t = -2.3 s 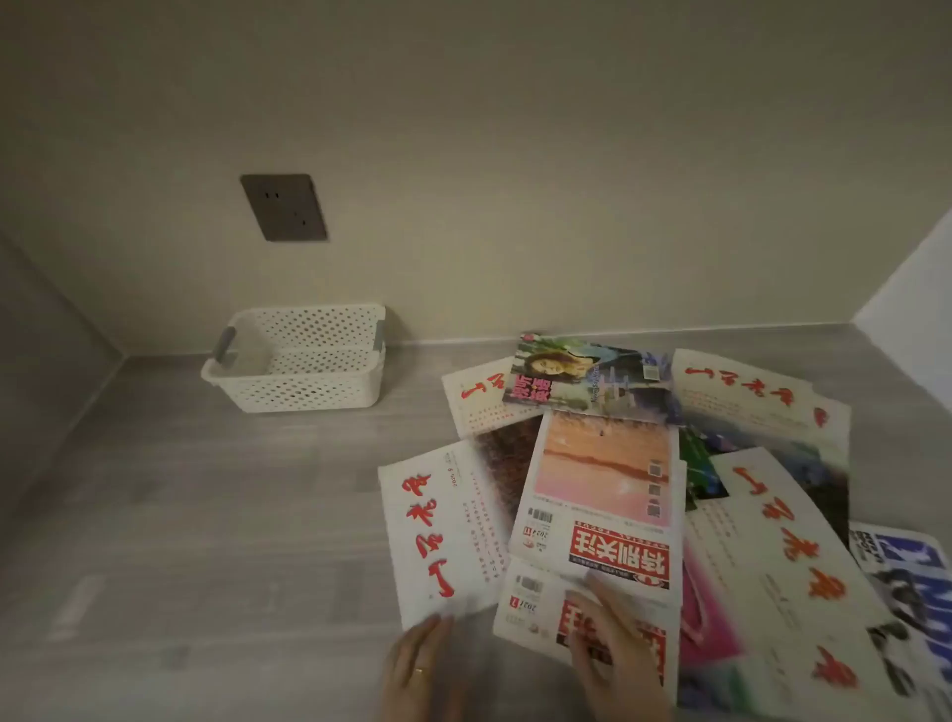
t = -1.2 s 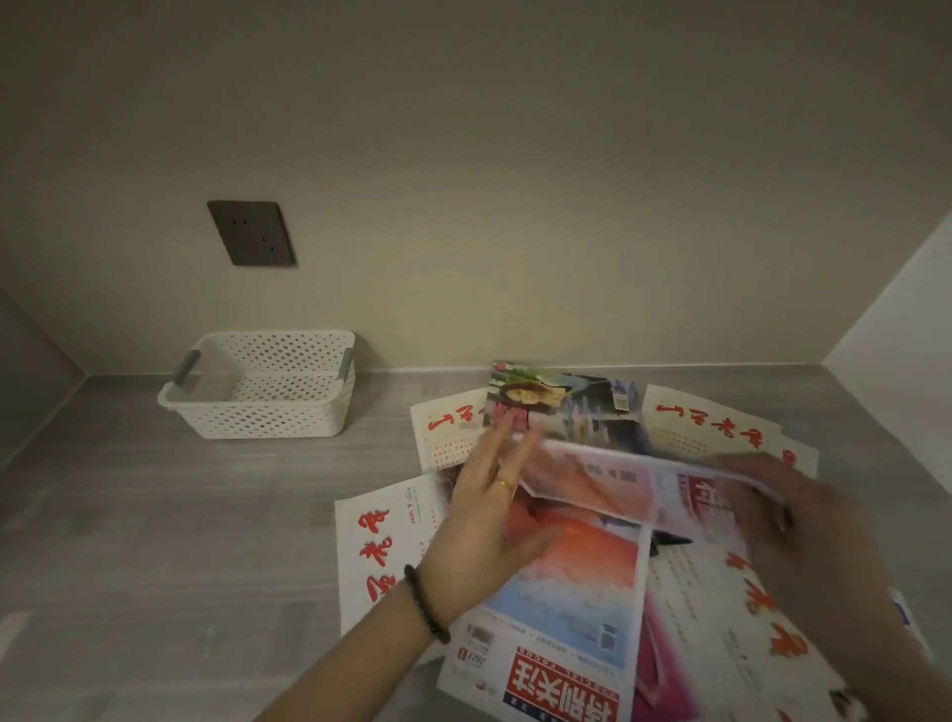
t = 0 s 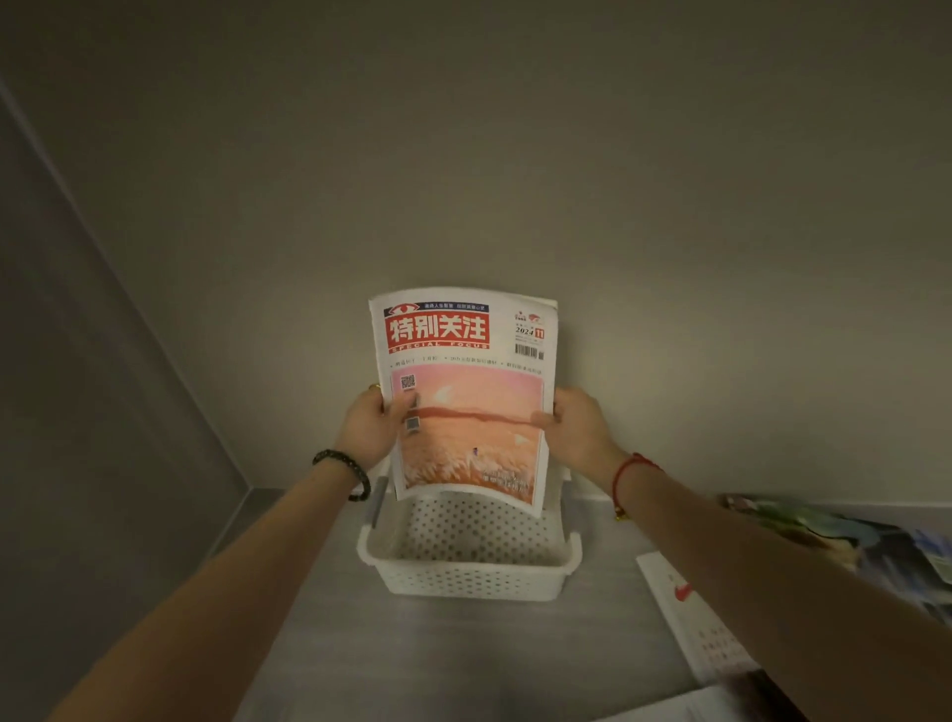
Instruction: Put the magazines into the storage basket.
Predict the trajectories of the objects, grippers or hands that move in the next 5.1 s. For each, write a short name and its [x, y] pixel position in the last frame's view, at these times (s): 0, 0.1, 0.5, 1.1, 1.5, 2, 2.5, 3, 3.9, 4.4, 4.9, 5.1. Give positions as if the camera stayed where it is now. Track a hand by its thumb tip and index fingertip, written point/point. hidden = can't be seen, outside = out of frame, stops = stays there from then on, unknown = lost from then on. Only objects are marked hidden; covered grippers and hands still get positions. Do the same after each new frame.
Special Focus magazine with pink-orange field cover: [467, 402] [464, 409] [477, 436] [463, 429] [448, 419] stops
English magazine with woman on cover: [855, 548] [855, 548] [855, 548] [855, 548] [855, 548] [860, 582] [827, 569] [789, 581] [473, 439] [476, 433] [448, 574] [448, 574]
left hand: [413, 386]/[415, 393] [412, 397]/[409, 405] [420, 425]/[416, 429] [429, 440]/[406, 444] [612, 529]/[604, 523] [821, 652]/[825, 662] [948, 622]/[887, 599] [759, 605]/[791, 568] [409, 453]/[405, 452] [414, 440]/[403, 439] [447, 510]/[442, 505] [549, 623]/[543, 613]
right hand: [532, 409]/[522, 403] [526, 416]/[518, 412] [534, 444]/[535, 445] [592, 483]/[590, 469] [847, 640]/[841, 614] [924, 670]/[903, 615] [921, 686]/[907, 655] [870, 622]/[842, 524] [538, 453]/[539, 468] [532, 444]/[538, 456] [644, 500]/[641, 489] [766, 609]/[761, 590]

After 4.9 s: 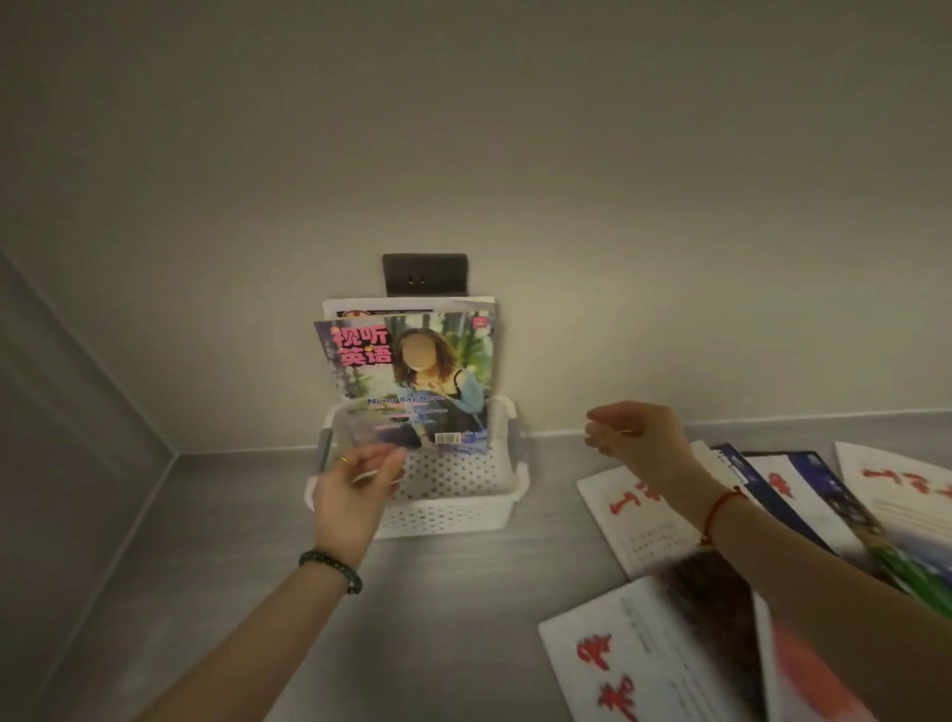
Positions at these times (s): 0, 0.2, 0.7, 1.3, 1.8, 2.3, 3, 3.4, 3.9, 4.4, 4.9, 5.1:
English magazine with woman on cover: [412, 381] [412, 381] [412, 381] [412, 381] [412, 381] [412, 381] [389, 452] [416, 370] [330, 369] [331, 340] hidden hidden
Special Focus magazine with blue-red sunset cover: [811, 677] [811, 677] outside outside [752, 643] [621, 570] [527, 410] [601, 379] [425, 368] [423, 388] [414, 386] [413, 389]
left hand: [400, 454]/[395, 450] [505, 547]/[499, 539] [758, 668]/[765, 680] [882, 689]/[796, 598] [807, 607]/[756, 603] [527, 587]/[558, 617] [392, 437]/[398, 390] [367, 313]/[364, 304] [333, 310]/[334, 298] [360, 371]/[353, 363] [345, 368]/[351, 363] [343, 370]/[349, 364]
right hand: [588, 428]/[585, 419] [692, 511]/[687, 496] outside outside [880, 564]/[870, 495] [698, 574]/[681, 545] [572, 413]/[555, 405] [632, 403]/[620, 383] [460, 380]/[454, 374] [458, 386]/[485, 370] [463, 383]/[467, 369] [466, 389]/[468, 377]

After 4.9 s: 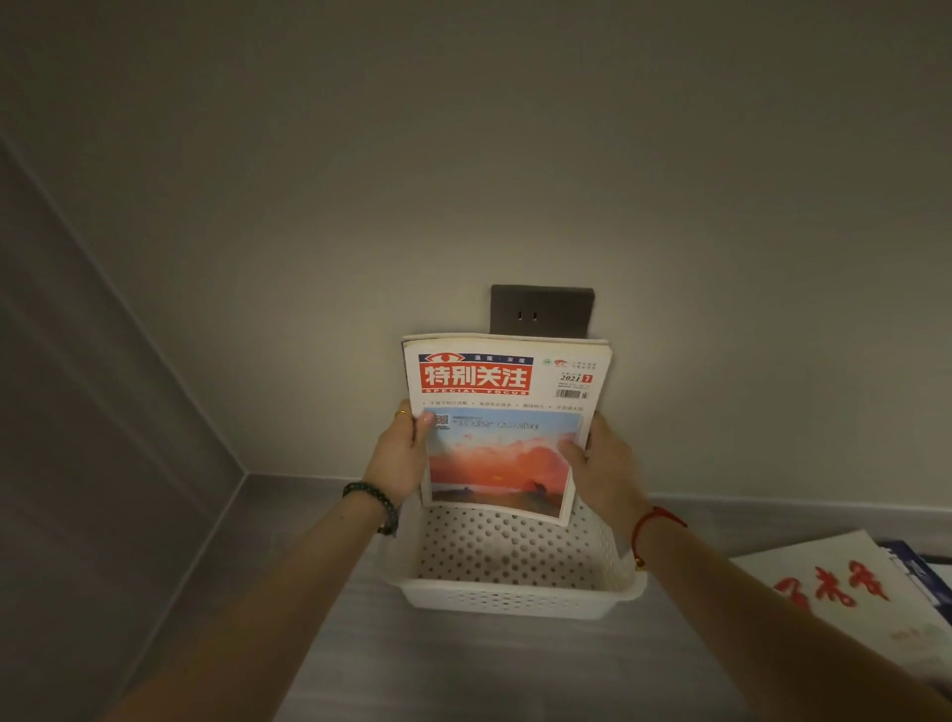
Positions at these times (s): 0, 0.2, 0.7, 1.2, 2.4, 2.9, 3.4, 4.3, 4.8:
white calligraphy magazine with autumn forest cover: outside outside outside outside outside outside [768, 634] [511, 428] [504, 428]
left hand: [428, 406]/[433, 398] [427, 409]/[432, 399] [403, 430]/[398, 423] outside outside outside outside [423, 448]/[410, 442] [436, 456]/[413, 461]
right hand: [562, 435]/[566, 416] [564, 441]/[567, 425] [658, 492]/[652, 471] outside outside outside outside [585, 457]/[585, 453] [653, 481]/[654, 453]

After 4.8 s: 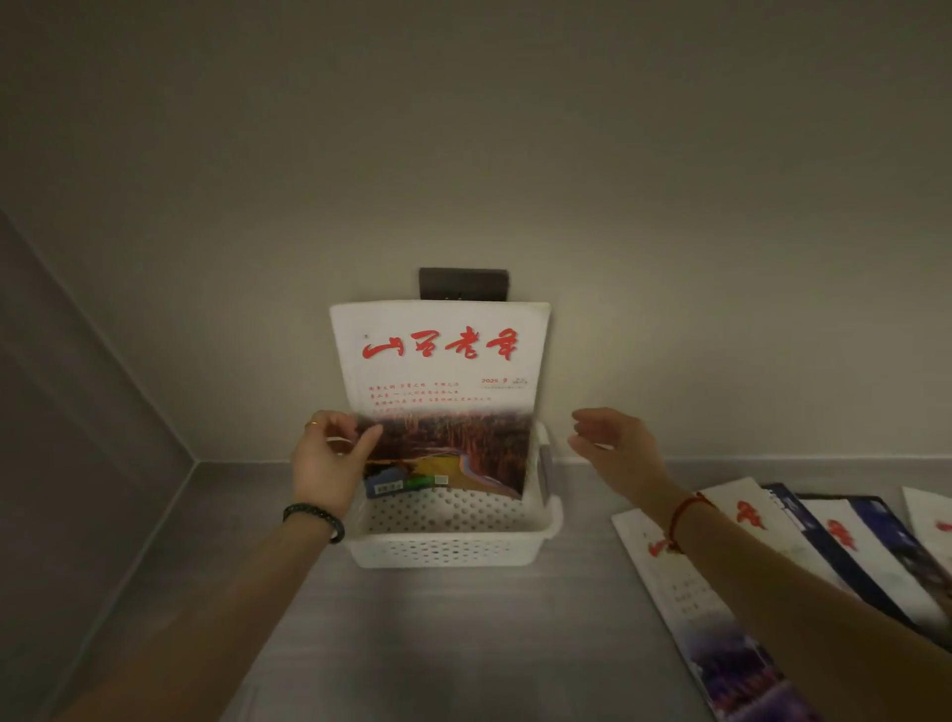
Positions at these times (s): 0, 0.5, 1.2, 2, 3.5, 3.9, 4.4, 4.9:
white calligraphy magazine with purple night cover: [721, 610] [721, 610] [729, 646] [482, 325] [447, 400] stops
dark blue NBA magazine: [833, 554] [833, 554] [833, 554] [833, 554] [833, 554] [833, 554] [766, 629] [754, 667]
left hand: [377, 425]/[355, 430] [665, 608]/[641, 589] [729, 669]/[739, 654] [386, 359]/[399, 348] [366, 414]/[333, 407] [573, 497]/[558, 484] [769, 634]/[744, 631] [749, 690]/[746, 672]
right hand: [569, 438]/[572, 416] [883, 600]/[873, 566] [896, 682]/[875, 685] [603, 369]/[607, 368] [608, 425]/[606, 407] [906, 557]/[886, 544] outside [945, 697]/[940, 705]

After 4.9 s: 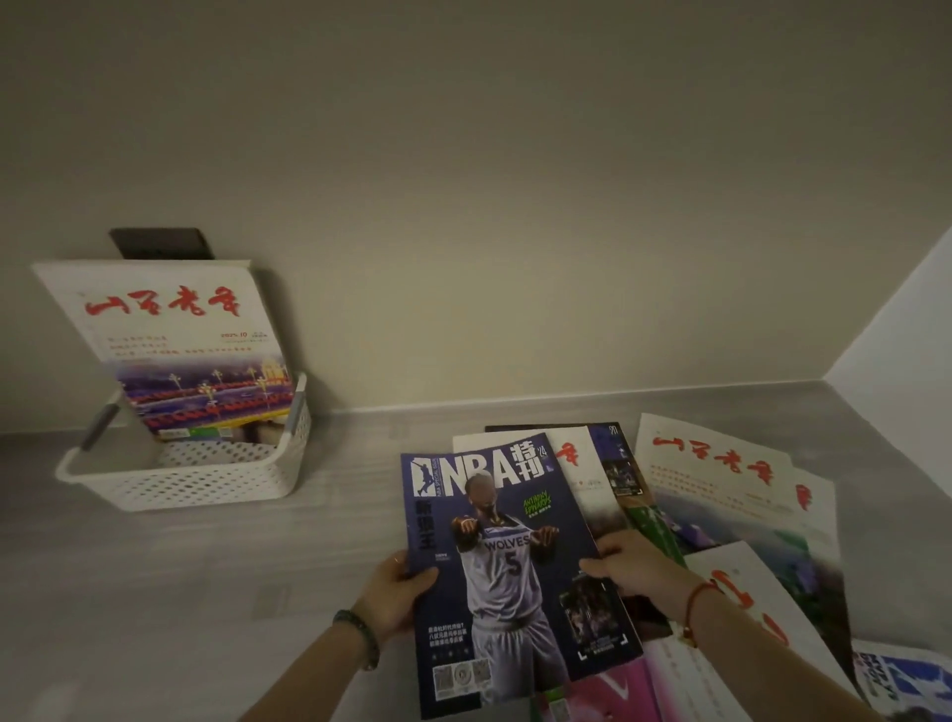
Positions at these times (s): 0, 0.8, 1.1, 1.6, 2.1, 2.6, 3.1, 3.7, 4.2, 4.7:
dark blue NBA magazine: [509, 573] [264, 323] [218, 310] [243, 373] [241, 369] [234, 383] stops
white calligraphy magazine with pink lake cover: [707, 648] [707, 648] [707, 648] [707, 648] [707, 648] [707, 648] [707, 648] [692, 716] [841, 688] [491, 490]
left hand: [432, 576]/[439, 563] [83, 341]/[96, 322] [50, 313]/[73, 305] [116, 376]/[100, 370] [120, 356]/[125, 357] [166, 421]/[161, 396] [556, 636]/[566, 593] outside/[678, 672] [697, 636]/[692, 560] [385, 488]/[394, 459]
right hand: [579, 564]/[578, 571] [323, 350]/[314, 331] [256, 328]/[255, 319] [274, 369]/[277, 366] [262, 360]/[284, 341] [406, 474]/[435, 422] [814, 695]/[825, 680] outside outside [585, 486]/[575, 463]

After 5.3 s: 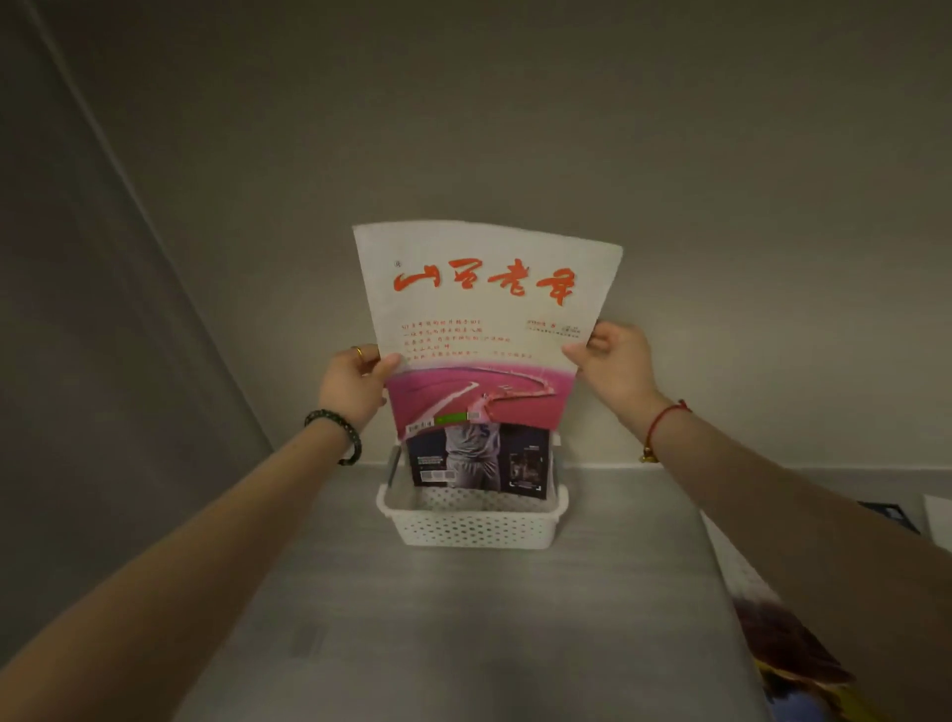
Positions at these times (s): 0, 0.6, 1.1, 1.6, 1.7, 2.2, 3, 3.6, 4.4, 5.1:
white calligraphy magazine with pink lake cover: [479, 335] [477, 419] [471, 413] [467, 414] [467, 414] [467, 414] [467, 414] [467, 414] hidden hidden
white calligraphy magazine with autumn forest cover: [773, 633] [773, 633] [773, 633] [773, 633] [863, 636] [855, 651] [632, 494] [473, 382] [476, 410] [475, 413]
left hand: [396, 348]/[403, 349] [410, 422]/[398, 422] [449, 432]/[435, 437] [691, 531]/[684, 529] [727, 549]/[720, 551] [772, 602]/[773, 613] [550, 496]/[558, 484] [403, 408]/[400, 409] [423, 402]/[413, 395] [411, 424]/[394, 422]
right hand: [567, 348]/[566, 336] [532, 410]/[545, 410] [582, 442]/[590, 429] [868, 560]/[888, 535] [916, 583]/[929, 562] [935, 626]/[919, 613] [712, 496]/[705, 461] [543, 383]/[540, 380] [526, 410]/[544, 384] [595, 446]/[599, 408]

